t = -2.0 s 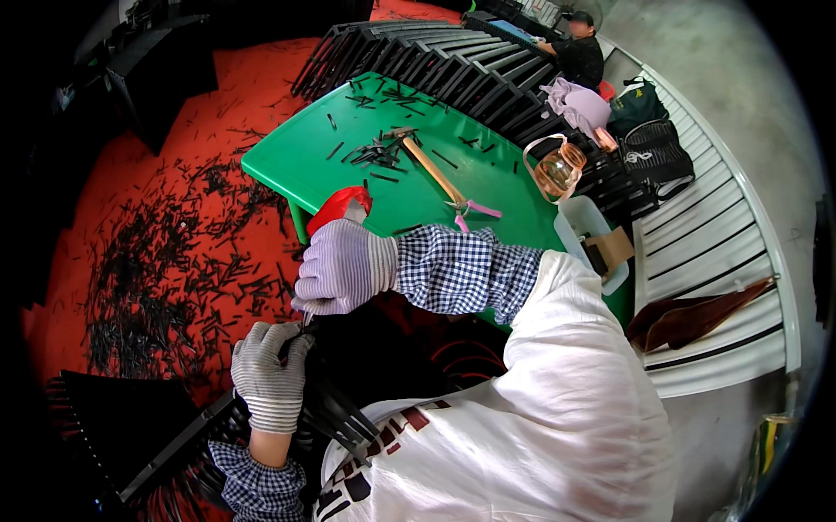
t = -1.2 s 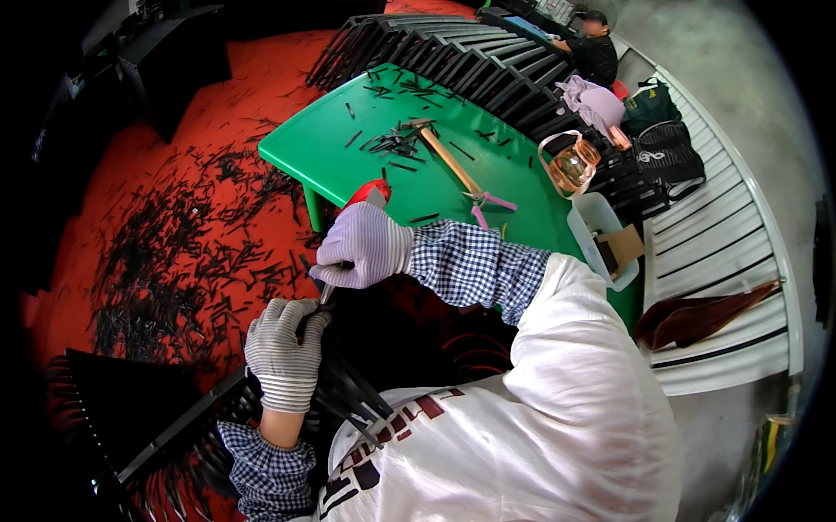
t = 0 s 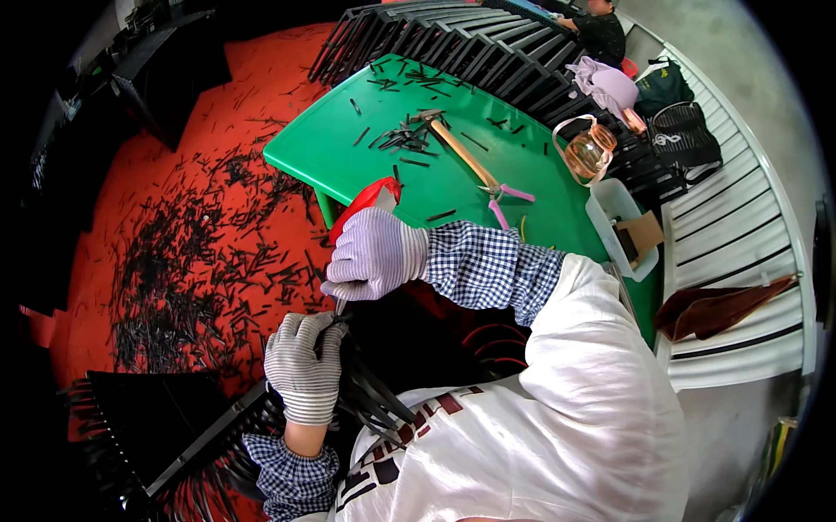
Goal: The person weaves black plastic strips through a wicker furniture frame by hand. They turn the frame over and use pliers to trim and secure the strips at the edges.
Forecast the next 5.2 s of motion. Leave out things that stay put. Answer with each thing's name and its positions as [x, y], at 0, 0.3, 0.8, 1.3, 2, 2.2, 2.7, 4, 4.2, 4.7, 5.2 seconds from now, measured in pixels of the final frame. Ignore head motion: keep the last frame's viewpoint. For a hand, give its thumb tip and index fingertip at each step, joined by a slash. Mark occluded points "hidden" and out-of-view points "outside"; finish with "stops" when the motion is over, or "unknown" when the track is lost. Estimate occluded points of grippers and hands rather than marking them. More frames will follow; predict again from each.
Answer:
black wicker furniture frame: [222, 431] [173, 455] [205, 474] [202, 474] [224, 513] [221, 494] [242, 444] [239, 443] [240, 442] [246, 442] [301, 420]
metal weaving tool with red cloth handle: [383, 200] [348, 235] [369, 221] [358, 224] [404, 237] [379, 243] [313, 333] hidden hidden [362, 390] hidden
left hand: [337, 326]/[326, 317] [297, 365]/[288, 361] [326, 360]/[313, 354] [318, 370]/[305, 367] [347, 388]/[333, 381] [338, 382]/[324, 378] [306, 382]/[300, 374] [299, 387]/[295, 379] [299, 385]/[295, 378] [304, 380]/[302, 371] [314, 344]/[312, 337]
right hand: [328, 288]/[351, 273] [289, 317]/[315, 306] [310, 317]/[342, 302] [302, 330]/[333, 315] [338, 354]/[362, 329] [325, 361]/[345, 338] [292, 368]/[310, 364] [322, 388]/[323, 386] [318, 387]/[318, 386] [328, 358]/[326, 355] [338, 359]/[332, 357]

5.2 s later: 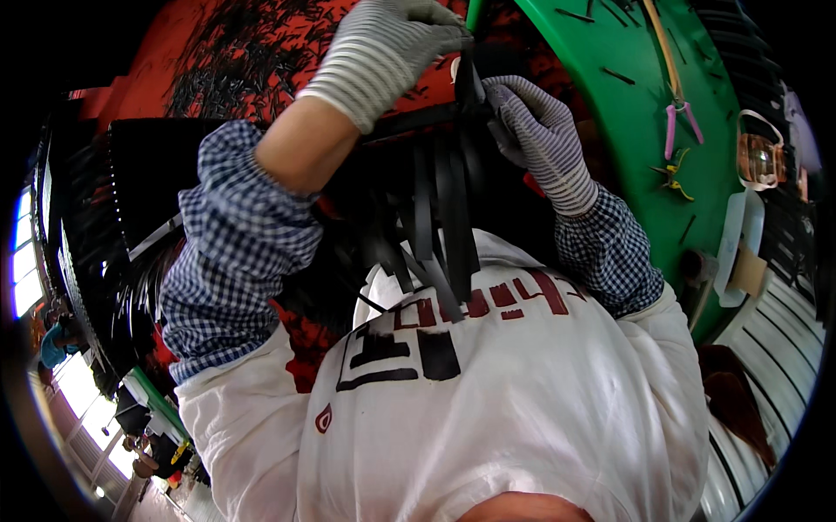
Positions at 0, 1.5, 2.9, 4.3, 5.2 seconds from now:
black wicker furniture frame: [346, 176] [340, 154] hidden [286, 137] [241, 196]
metal weaving tool with red cloth handle: hidden [559, 126] outside [520, 94] [467, 94]
left hand: [468, 38]/[464, 31] [470, 125]/[476, 106] [652, 24]/outside [446, 96]/[443, 78] [402, 129]/[405, 112]
right hand: [492, 92]/[474, 89] [591, 58]/[515, 91] outside/[594, 19] [474, 75]/[469, 72] [417, 97]/[420, 100]

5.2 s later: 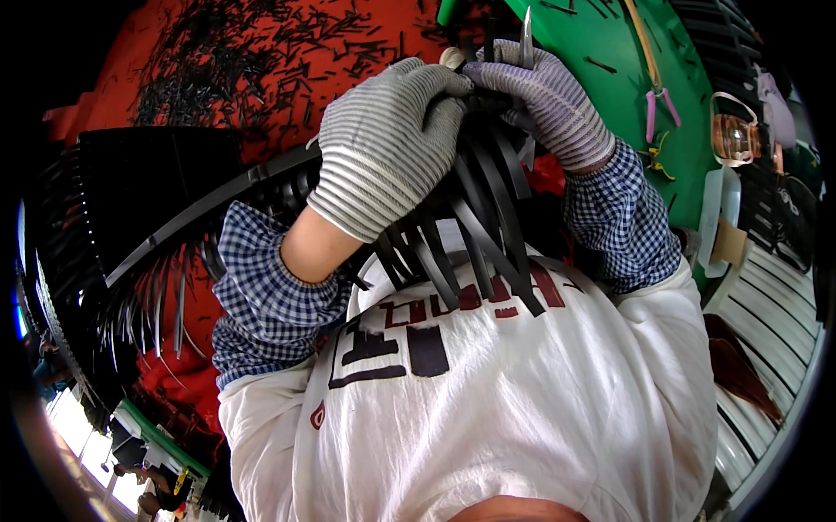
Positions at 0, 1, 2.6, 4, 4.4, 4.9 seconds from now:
black wicker furniture frame: [229, 193] [341, 201] [275, 199] [306, 140] [225, 216] [201, 390]
metal weaving tool with red cloth handle: [528, 65] [512, 64] [626, 104] [635, 87] stops
left hand: [454, 100]/[454, 81] [564, 146]/[543, 123] [526, 117]/[522, 95] [470, 111]/[457, 92] [419, 172]/[408, 147] [354, 483]/[332, 480]
right hand: [469, 64]/[465, 69] [579, 108]/[591, 124] [658, 43]/[669, 43] [511, 87]/[502, 66] [439, 125]/[423, 148] [335, 176]/[345, 176]

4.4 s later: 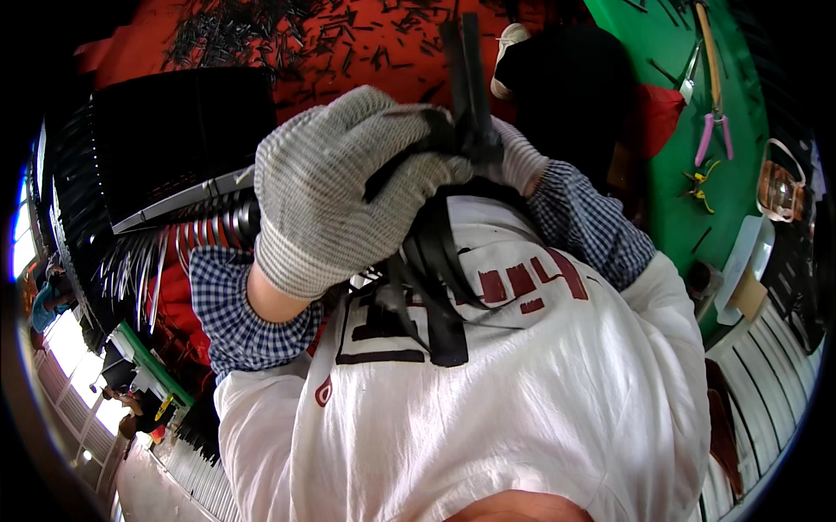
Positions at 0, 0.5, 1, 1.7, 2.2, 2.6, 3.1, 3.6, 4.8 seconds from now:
black wicker furniture frame: [222, 176] [186, 353] [390, 503] [443, 98] [568, 89] [636, 100] [590, 153] [548, 149] [603, 130]
left hand: [427, 158]/[418, 127] [315, 468]/[292, 465] outside [648, 302]/[663, 281] [679, 267]/[695, 254] [692, 229]/[695, 216] [659, 223]/[665, 213] [643, 216]/[648, 207] [669, 210]/[675, 200]
right hand: [471, 96]/[451, 116] [338, 145]/[352, 144] [773, 319]/[755, 275] [704, 192]/[723, 166] [716, 168]/[727, 147] [721, 156]/[718, 141] [675, 230]/[680, 219] [665, 215]/[663, 208] [727, 222]/[728, 216]

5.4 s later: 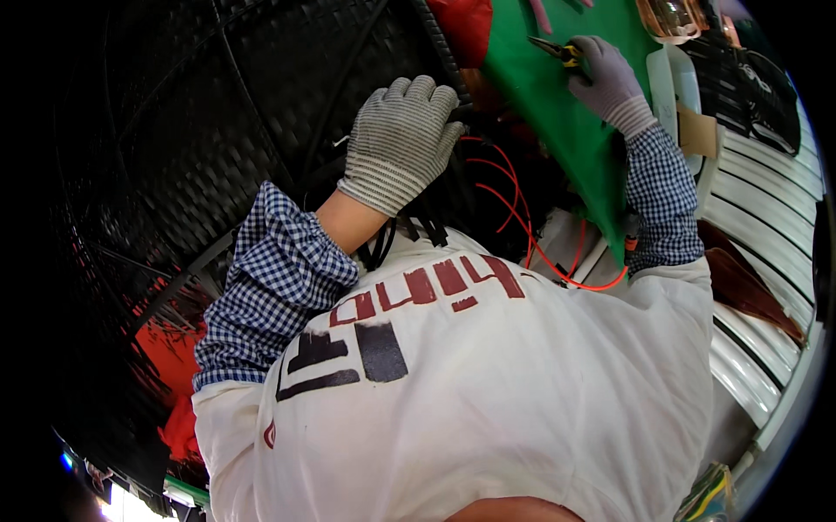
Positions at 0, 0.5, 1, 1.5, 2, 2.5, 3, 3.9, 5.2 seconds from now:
black wicker furniture frame: [216, 150] [230, 178] [236, 173] [229, 178] [234, 177] [221, 175] [203, 221] [214, 198] [176, 249]
yellow-handled pliers: [570, 55] [545, 120] [545, 147] [545, 128] [523, 113] [521, 114] [709, 95] [511, 126] [482, 140]
left hand: [457, 121]/[447, 100] [452, 137]/[443, 118] [449, 134]/[442, 113] [441, 137]/[431, 117] [437, 132]/[427, 113] [423, 133]/[411, 107] [428, 167]/[420, 144] [424, 143]/[412, 122] [359, 188]/[343, 171]
right hand: [576, 71]/[572, 33] [546, 151]/[536, 105] [548, 164]/[499, 130] [533, 143]/[512, 104] [513, 127]/[484, 94] [491, 124]/[474, 98] [567, 119]/[567, 87] [500, 142]/[479, 113] [447, 171]/[411, 142]

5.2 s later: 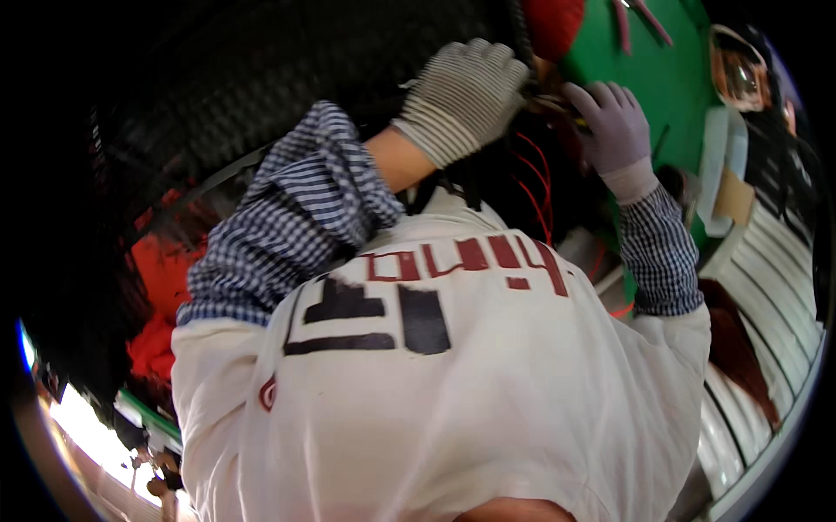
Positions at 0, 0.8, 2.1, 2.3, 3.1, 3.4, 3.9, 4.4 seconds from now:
black wicker furniture frame: [248, 91] [81, 142] [87, 82] [118, 32] [119, 52] [153, 61] [172, 77] [175, 77]
yellow-handled pliers: [572, 112] hidden [377, 36] [432, 20] [591, 12] [557, 55] stops
left hand: [515, 95]/[508, 73] [306, 165]/[289, 136] [271, 32]/[261, 29] outside [358, 32]/[339, 19] [405, 43]/[387, 29] [410, 61]/[400, 41] [393, 56]/[393, 40]
right hand: [577, 118]/[565, 79] [322, 203]/[331, 169] [345, 47]/[349, 24] [401, 15]/outside outside [467, 23]/[464, 0] [432, 53]/[434, 38] [441, 57]/[436, 46]

